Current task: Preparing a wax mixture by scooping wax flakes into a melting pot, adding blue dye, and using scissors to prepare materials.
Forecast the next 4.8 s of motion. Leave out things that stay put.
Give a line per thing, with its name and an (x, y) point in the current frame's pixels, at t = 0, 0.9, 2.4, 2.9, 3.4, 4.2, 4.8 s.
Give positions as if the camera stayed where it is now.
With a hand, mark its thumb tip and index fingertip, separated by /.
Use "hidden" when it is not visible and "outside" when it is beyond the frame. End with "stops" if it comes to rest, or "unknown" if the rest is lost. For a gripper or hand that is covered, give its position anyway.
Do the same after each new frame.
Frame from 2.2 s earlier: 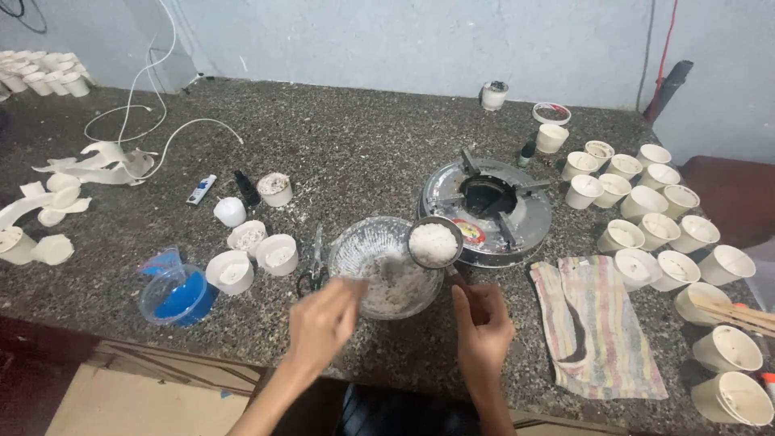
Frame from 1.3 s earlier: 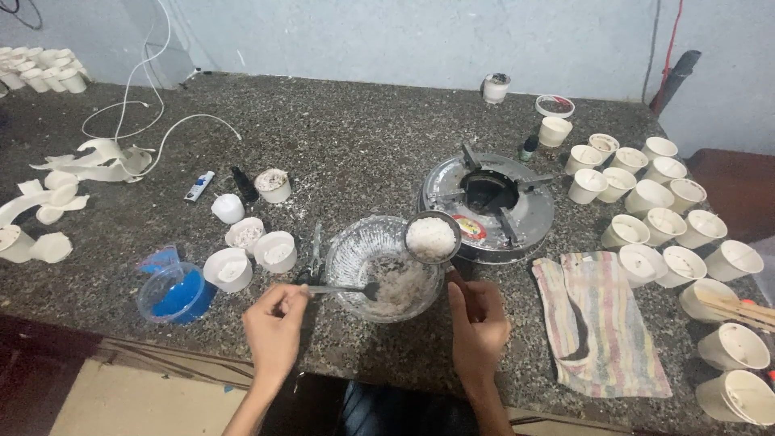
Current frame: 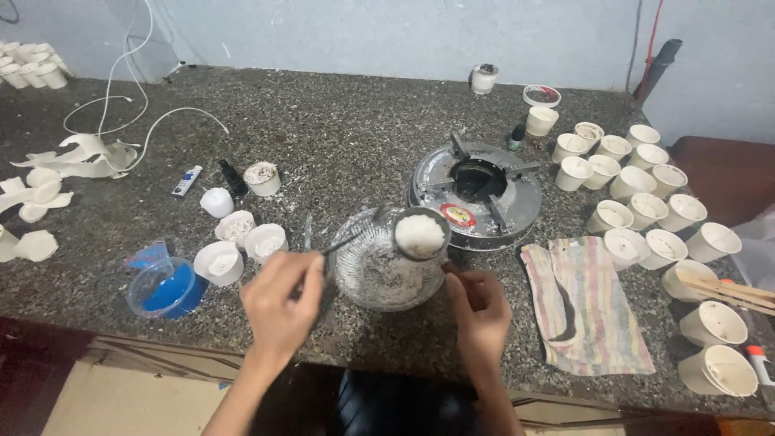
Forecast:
small black melting pot with wooden handle: (420, 236) (394, 227) (414, 235) (437, 230) (434, 278) (424, 264) (403, 238)
metal spoon: (348, 240) (342, 271) (326, 236) (364, 275) (318, 251) (326, 268) (330, 233)
left hand: (319, 261)/(326, 260) (320, 282)/(327, 277) (300, 252)/(304, 248) (341, 284)/(361, 282) (290, 255)/(293, 260) (292, 273)/(303, 280) (276, 249)/(291, 250)
right hand: (453, 278)/(455, 286) (431, 263)/(430, 274) (440, 278)/(446, 284) (467, 278)/(471, 280) (466, 316)/(473, 318) (458, 303)/(464, 313) (437, 280)/(443, 282)

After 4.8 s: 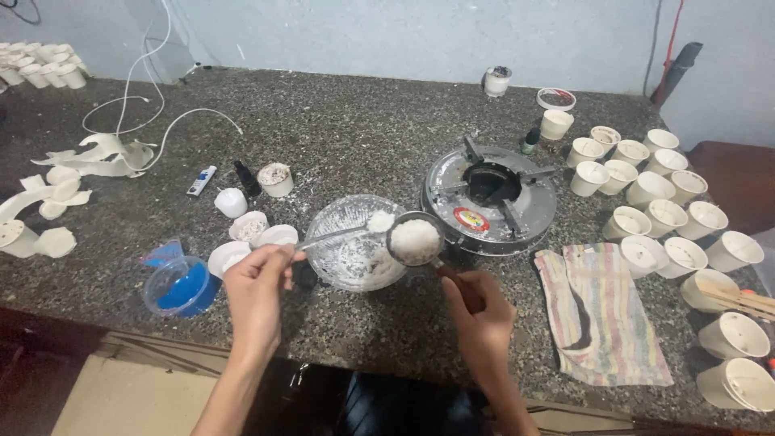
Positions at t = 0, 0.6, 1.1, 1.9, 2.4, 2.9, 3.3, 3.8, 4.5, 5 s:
small black melting pot with wooden handle: (415, 241) (411, 234) (437, 246) (440, 274) (450, 257) (409, 244) (427, 243) (440, 284) (520, 276) (523, 191)
metal spoon: (343, 235) (328, 226) (348, 262) (354, 271) (347, 257) (361, 260) (334, 236) (346, 264) (352, 253) (349, 256)
left hand: (289, 250)/(304, 251) (295, 252)/(300, 248) (326, 271)/(332, 268) (328, 282)/(337, 285) (302, 269)/(313, 275) (336, 276)/(343, 275) (298, 261)/(303, 255) (309, 276)/(318, 276) (319, 257)/(322, 277) (317, 258)/(320, 280)
right hand: (449, 284)/(455, 286) (442, 273)/(447, 282) (469, 289)/(475, 302) (477, 313)/(483, 324) (484, 303)/(491, 313) (442, 282)/(449, 288) (461, 287)/(468, 293) (474, 324)/(481, 338) (550, 330)/(555, 333) (555, 230)/(561, 236)

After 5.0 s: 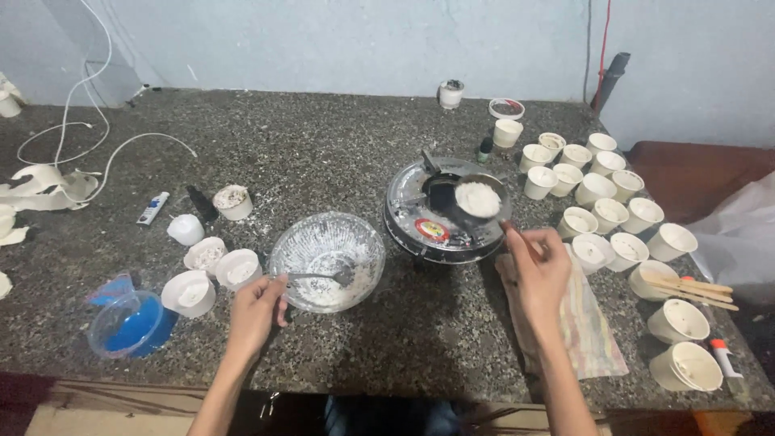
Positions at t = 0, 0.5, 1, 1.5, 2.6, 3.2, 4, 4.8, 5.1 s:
small black melting pot with wooden handle: (478, 200) (449, 197) (442, 221) stops
clear plastic bowl: (327, 262) (325, 262) (310, 254) (414, 215) (436, 216) (449, 197) (466, 159) stops
metal spoon: (315, 276) (312, 278) (287, 264) (383, 215) (413, 200) (420, 181) hidden hidden hidden
left hand: (281, 281)/(285, 303) (281, 281)/(286, 307) (256, 266)/(258, 295) (352, 205)/(352, 230) (397, 175)/(398, 168) (396, 182)/(398, 184) (407, 186)/(408, 186) (430, 189)/(436, 181) (437, 197)/(443, 190)
right hand: (511, 235)/(517, 241) (480, 222)/(487, 236) (478, 240)/(478, 239) (429, 140)/(423, 160) (427, 141)/(432, 154) (454, 138)/(458, 141) (476, 97)/(486, 100) (477, 95)/(493, 100) (486, 97)/(501, 100)

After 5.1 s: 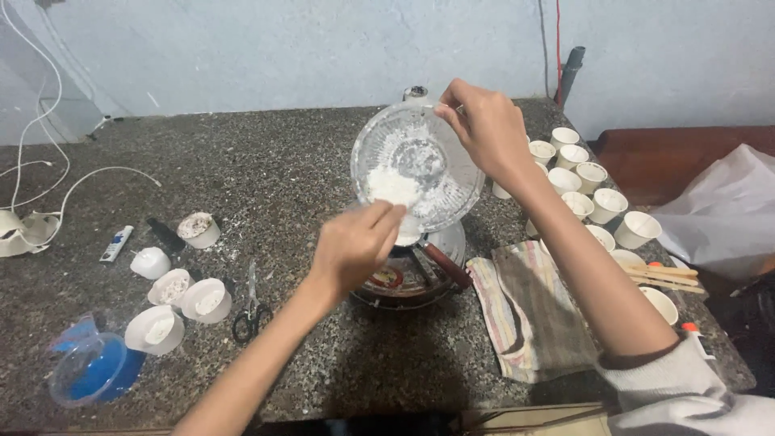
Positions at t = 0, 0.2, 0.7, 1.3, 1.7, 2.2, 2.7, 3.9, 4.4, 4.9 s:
metal spoon: hidden hidden hidden (357, 204) (390, 228) (377, 193) (386, 225) (383, 202) (388, 203) (367, 197)
left hand: (392, 211)/(399, 202) (350, 207)/(356, 198) (358, 240)/(363, 236) (348, 230)/(351, 222) (368, 276)/(369, 264) (361, 226)/(365, 214) (368, 257)/(366, 263) (360, 219)/(363, 209) (365, 221)/(368, 218) (348, 226)/(351, 221)
right hand: (433, 106)/(449, 108) (445, 104)/(462, 107) (454, 108)/(471, 110) (447, 115)/(457, 117) (453, 111)/(462, 115) (446, 109)/(461, 119) (445, 108)/(460, 116) (439, 116)/(450, 126) (433, 118)/(444, 129) (442, 122)/(447, 133)

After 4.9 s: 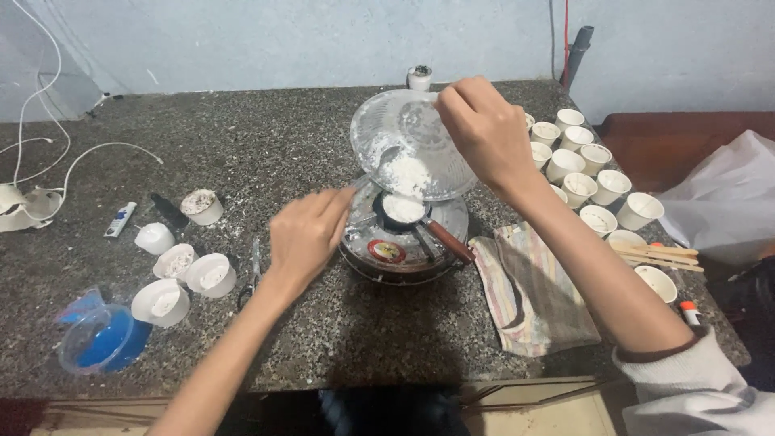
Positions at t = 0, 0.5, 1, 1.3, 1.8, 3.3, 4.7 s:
metal spoon: (371, 172) (377, 184) (383, 205) (382, 177) (365, 177) (394, 177) (367, 186)
left hand: (352, 201)/(354, 196) (356, 217)/(359, 210) (359, 231)/(364, 226) (360, 203)/(366, 195) (351, 204)/(353, 196) (364, 196)/(375, 193) (343, 216)/(355, 203)
right hand: (448, 94)/(453, 106) (456, 88)/(465, 108) (450, 90)/(453, 110) (447, 93)/(447, 115) (456, 91)/(462, 111) (450, 99)/(458, 115) (456, 115)/(450, 127)

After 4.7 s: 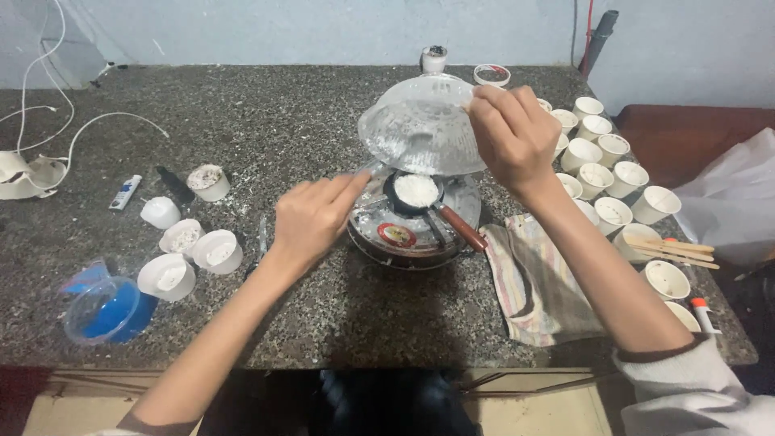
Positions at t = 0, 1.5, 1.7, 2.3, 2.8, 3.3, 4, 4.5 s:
clear plastic bowl: (424, 126) (431, 123) (431, 125) (430, 125) (430, 126) (456, 120) (290, 180) (275, 183)
metal spoon: (380, 166) (378, 185) (378, 185) (402, 198) (394, 174) (397, 168) (207, 173) (258, 196)
left hand: (355, 196)/(368, 182) (352, 222)/(361, 206) (352, 226)/(362, 209) (361, 234)/(372, 216) (378, 202)/(384, 186) (365, 209)/(372, 196) (161, 219)/(172, 207) (231, 205)/(236, 203)
right hand: (480, 93)/(473, 105) (491, 100)/(484, 116) (491, 102)/(484, 117) (492, 102)/(484, 116) (494, 102)/(485, 117) (518, 87)/(523, 102) (335, 161)/(340, 153) (308, 156)/(323, 143)

